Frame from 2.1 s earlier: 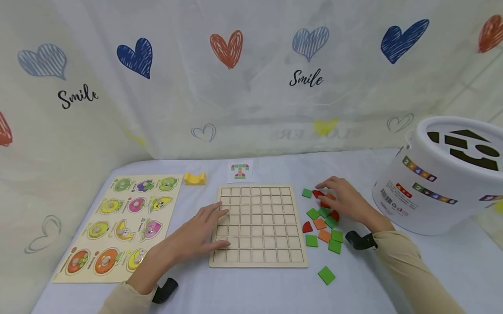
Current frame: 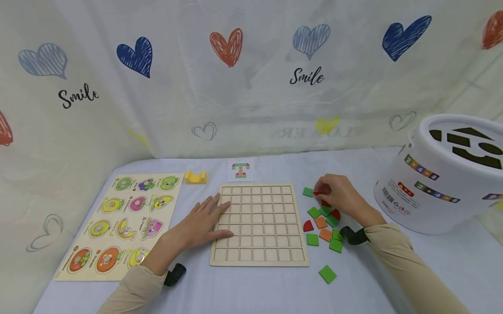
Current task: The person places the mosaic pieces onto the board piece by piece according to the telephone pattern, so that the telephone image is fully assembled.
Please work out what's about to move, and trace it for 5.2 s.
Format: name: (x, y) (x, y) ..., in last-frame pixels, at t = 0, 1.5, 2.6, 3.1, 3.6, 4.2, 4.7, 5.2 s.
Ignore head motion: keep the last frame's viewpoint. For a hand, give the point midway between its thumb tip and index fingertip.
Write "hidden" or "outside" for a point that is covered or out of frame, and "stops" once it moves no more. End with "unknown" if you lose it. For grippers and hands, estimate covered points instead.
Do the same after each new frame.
red quarter-circle tile: (317, 193) (279, 196) stops
right hand: (323, 196) (285, 197) (281, 197) (280, 197) (297, 195) (329, 216) stops

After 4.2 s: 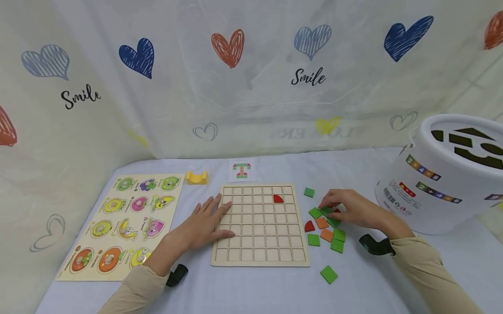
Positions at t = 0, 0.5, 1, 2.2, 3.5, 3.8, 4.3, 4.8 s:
green square tile: (326, 211) (325, 209) (325, 210) (324, 210) (311, 200) (289, 201) (271, 198) (267, 197)
right hand: (330, 216) (327, 215) (330, 215) (330, 214) (318, 203) (296, 203) (277, 198) (272, 196)

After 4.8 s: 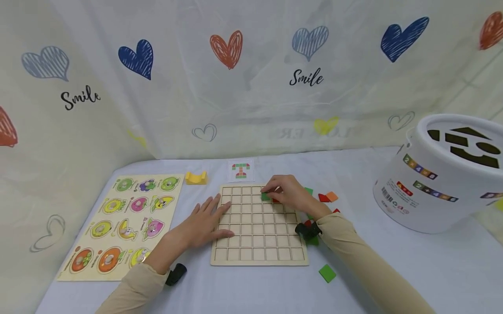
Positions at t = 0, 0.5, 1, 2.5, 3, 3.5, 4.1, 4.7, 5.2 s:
right hand: (271, 195) (272, 197) (272, 199) (270, 200) (271, 201) (309, 214) (335, 230) (335, 227) (333, 223)

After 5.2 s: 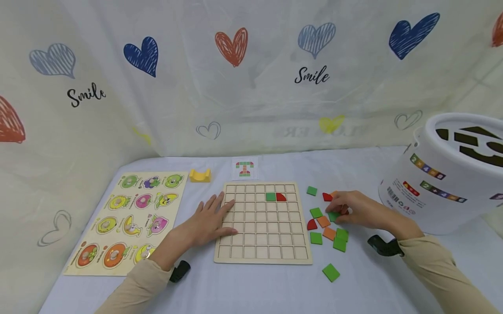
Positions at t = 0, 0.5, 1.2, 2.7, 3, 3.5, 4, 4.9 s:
green square tile: (333, 216) (332, 214) (333, 212) (270, 199) (261, 196) stops
right hand: (337, 222) (335, 220) (338, 214) (275, 200) (266, 197) stops

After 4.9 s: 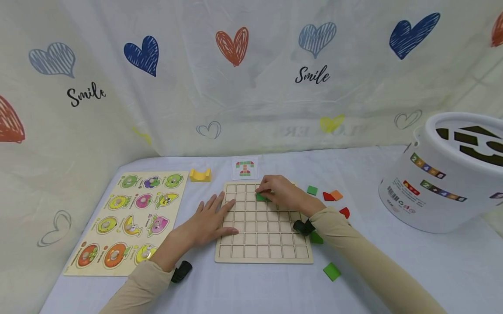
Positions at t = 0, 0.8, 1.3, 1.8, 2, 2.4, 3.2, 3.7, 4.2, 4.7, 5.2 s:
green square tile: (312, 190) (312, 190) (312, 191) (313, 191) (312, 190) (313, 190) (314, 190) (310, 189) (282, 191) (257, 196) (251, 198)
right hand: (265, 196) (265, 198) (288, 192) (319, 194) (318, 193) (318, 192) (320, 191) (316, 190) (288, 191) (262, 196) (256, 198)

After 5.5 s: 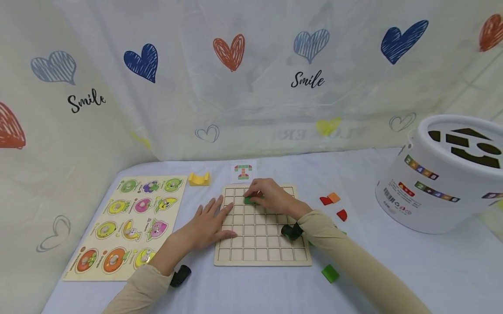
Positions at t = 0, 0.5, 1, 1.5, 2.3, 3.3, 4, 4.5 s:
right hand: (253, 201) (253, 201) (253, 200) (253, 200) (259, 204) (348, 220) (346, 218) (341, 218)

